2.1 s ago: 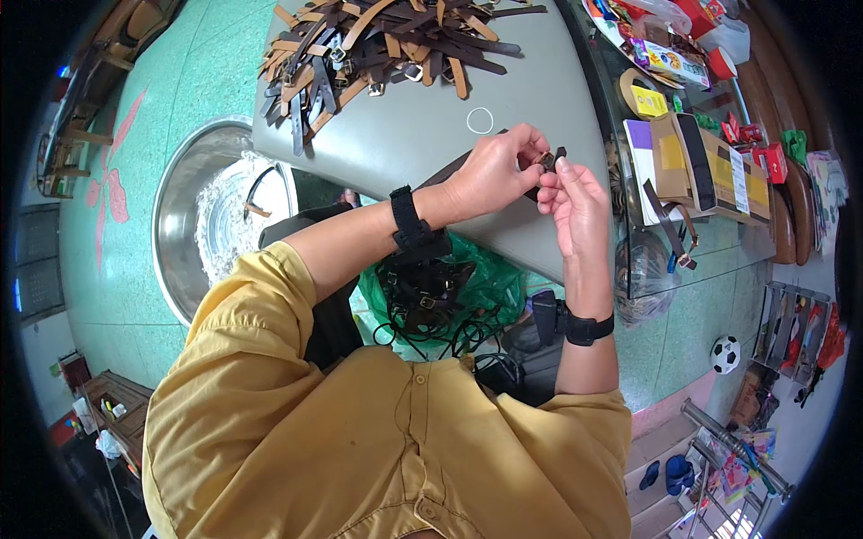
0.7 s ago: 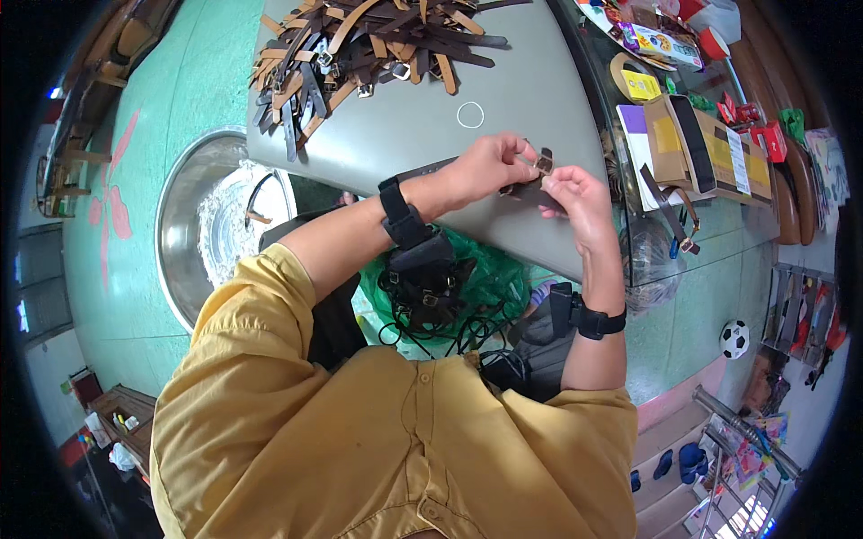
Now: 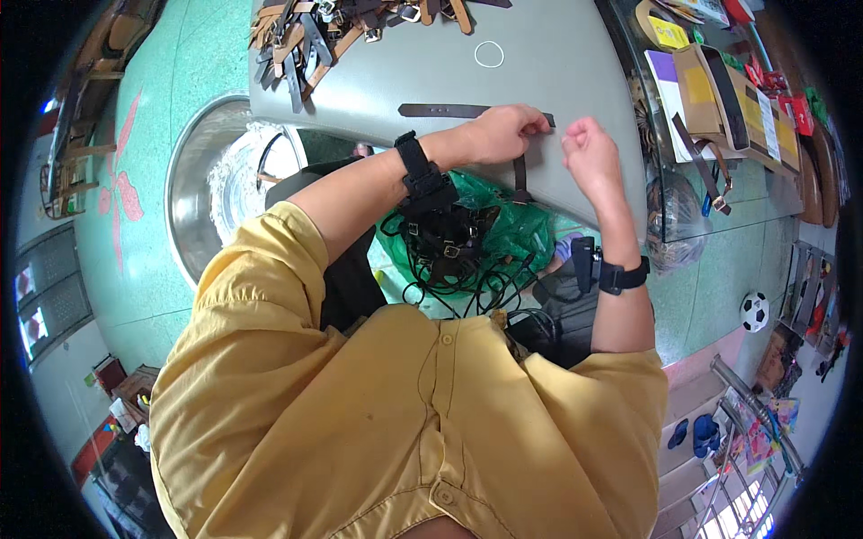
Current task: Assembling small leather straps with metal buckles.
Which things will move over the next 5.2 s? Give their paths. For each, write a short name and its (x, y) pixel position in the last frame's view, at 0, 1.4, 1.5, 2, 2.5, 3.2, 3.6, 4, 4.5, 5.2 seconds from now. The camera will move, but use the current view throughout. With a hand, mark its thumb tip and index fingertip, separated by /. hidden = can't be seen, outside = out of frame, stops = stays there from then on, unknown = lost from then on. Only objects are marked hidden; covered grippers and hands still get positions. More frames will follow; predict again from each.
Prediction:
dark brown T-shaped leather strap with buckles: (519, 159) (522, 101) (518, 95) (542, 91) (524, 152) (588, 92) (596, 87) (592, 80) (593, 76) (602, 84)
left hand: (522, 140)/(544, 125) (504, 65)/(492, 58) (502, 62)/(488, 56) (518, 53)/(520, 29) unknown
right hand: (556, 135)/(559, 135) (517, 178)/(516, 164) (512, 178)/(512, 168) (527, 157)/(531, 154) (538, 147)/(543, 144) (548, 143)/(546, 139) (551, 141)/(549, 135) (559, 122)/(549, 118) (566, 115)/(556, 110) (587, 129)/(578, 125)

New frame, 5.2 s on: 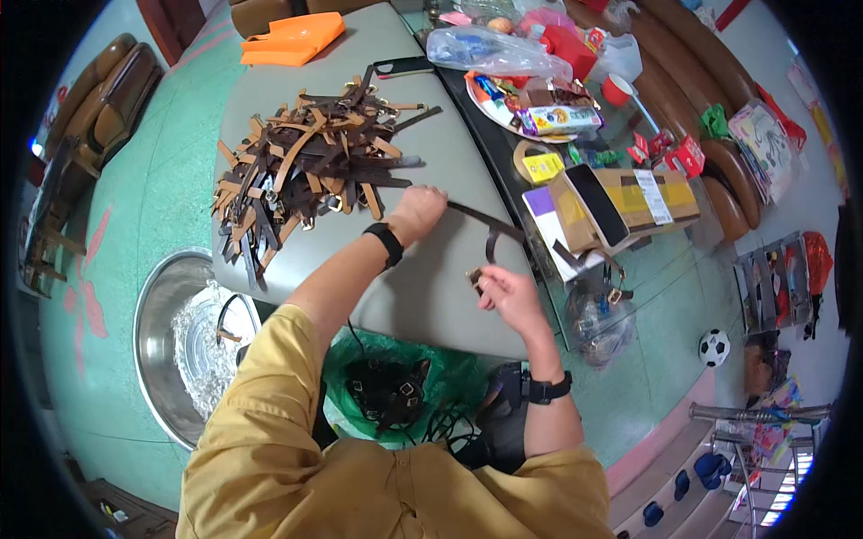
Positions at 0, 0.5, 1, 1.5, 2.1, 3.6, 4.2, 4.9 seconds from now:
dark brown T-shaped leather strap with buckles: (494, 236) (437, 277) (405, 288) (435, 285) (428, 289) (434, 300) (455, 296) (451, 294)
left hand: (431, 204)/(438, 195) (415, 238)/(422, 219) (407, 226)/(421, 224) (448, 261)/(444, 264) (425, 238)/(432, 256) (444, 260)/(445, 278) (445, 268)/(445, 257) (426, 239)/(426, 245)
right hand: (482, 281)/(476, 278) (489, 276)/(480, 268) (470, 261)/(460, 254) (464, 270)/(458, 262) (474, 264)/(466, 262) (460, 275)/(458, 256) (451, 277)/(453, 274) (454, 276)/(455, 279)

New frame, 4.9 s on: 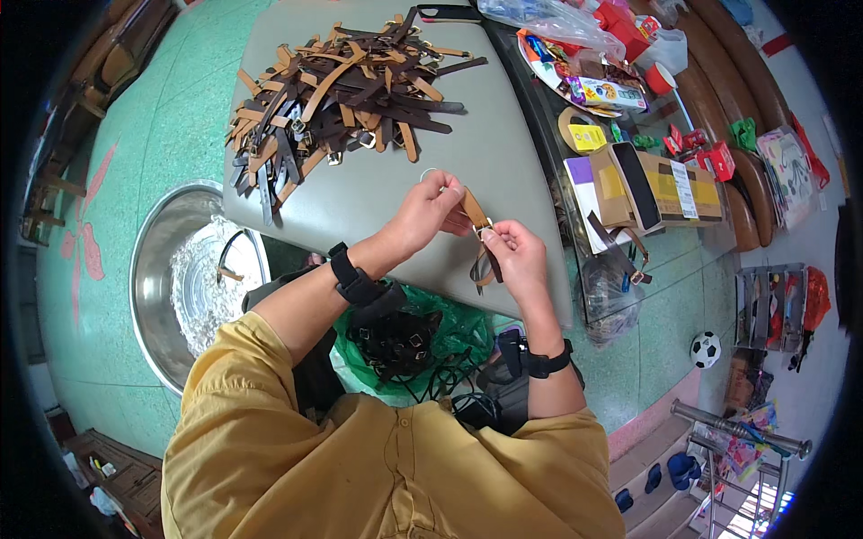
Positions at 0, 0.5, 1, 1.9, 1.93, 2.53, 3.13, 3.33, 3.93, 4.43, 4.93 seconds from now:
dark brown T-shaped leather strap with buckles: (483, 249) (485, 254) (480, 268) (493, 205) (493, 203) (486, 190) (492, 200) (496, 205) (517, 241) (444, 313) hidden
left hand: (465, 189)/(463, 194) (475, 213)/(471, 219) (474, 257)/(477, 249) (485, 230)/(490, 214) (484, 229)/(489, 212) (479, 221)/(475, 210) (478, 231)/(485, 219) (479, 239)/(490, 227) (465, 294)/(470, 284) (407, 343)/(413, 336) (336, 165)/(337, 156)
right hand: (487, 231)/(487, 234) (488, 231)/(490, 234) (480, 263)/(478, 258) (501, 222)/(489, 226) (499, 222)/(489, 227) (497, 219)/(494, 223) (499, 222)/(507, 214) (505, 226)/(515, 216) (557, 265)/(557, 264) (555, 260)/(558, 252) (527, 269)/(528, 268)

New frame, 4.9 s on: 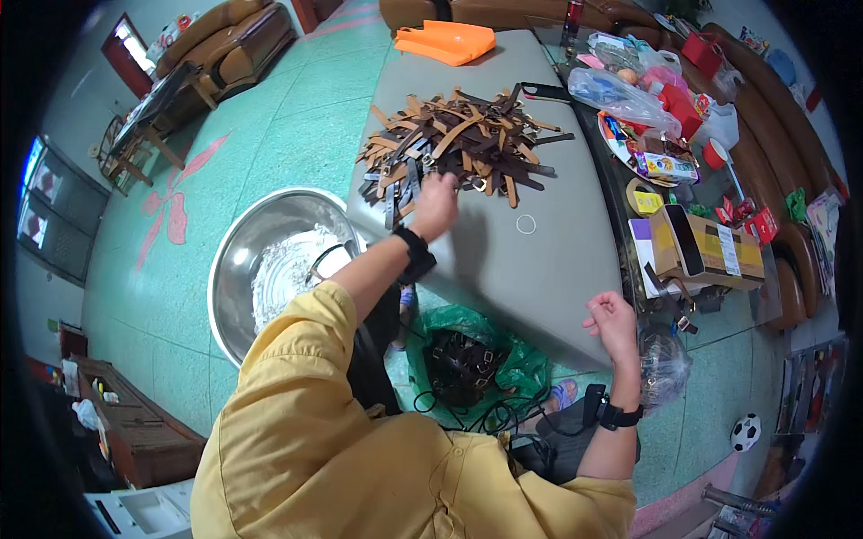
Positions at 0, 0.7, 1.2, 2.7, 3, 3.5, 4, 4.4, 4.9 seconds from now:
dark brown T-shaped leather strap with buckles: hidden (521, 233) (513, 290) (510, 242) stops
dark brown T-shaped leather strap with tan underside: hidden hidden hidden hidden (470, 190) (540, 247) (529, 245) (507, 252) (497, 246)
left hand: (453, 199)/(456, 192) (500, 256)/(493, 251) (488, 269)/(495, 265) (457, 198)/(448, 196) (496, 223)/(495, 226) (525, 282)/(523, 284) (511, 214)/(525, 220) (499, 197)/(512, 201) (507, 208)/(522, 213)
right hand: (592, 303)/(593, 304) (552, 292)/(546, 294) (532, 282)/(549, 276) (520, 289)/(525, 279) (524, 266)/(523, 266) (540, 253)/(536, 248) (536, 273)/(529, 270) (528, 289)/(539, 276) (524, 269)/(513, 269)

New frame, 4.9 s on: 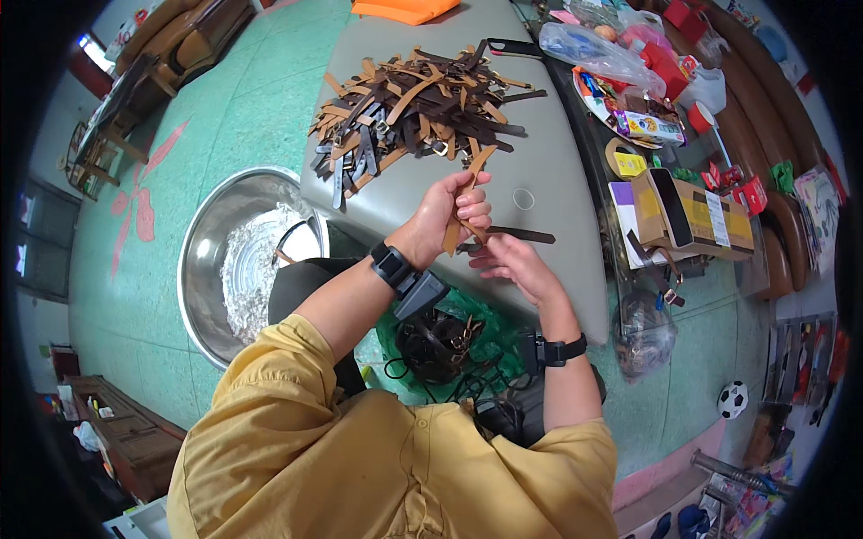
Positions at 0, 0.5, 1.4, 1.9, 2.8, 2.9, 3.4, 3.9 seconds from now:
dark brown T-shaped leather strap with tan underside: (461, 216) (520, 227) (497, 270) (516, 273) (491, 249) (465, 227) stops
left hand: (470, 173)/(486, 179) (505, 251)/(495, 244) (463, 249)/(467, 242) (498, 273)/(496, 231) (478, 235)/(485, 205) (448, 177)/(452, 156) (430, 190)/(435, 178) (431, 158)/(430, 156)
right hand: (493, 240)/(481, 239) (518, 228)/(508, 238) (544, 255)/(542, 261) (529, 270)/(532, 289) (518, 266)/(529, 278) (512, 264)/(524, 276) (508, 267)/(520, 269) (505, 253)/(513, 262)

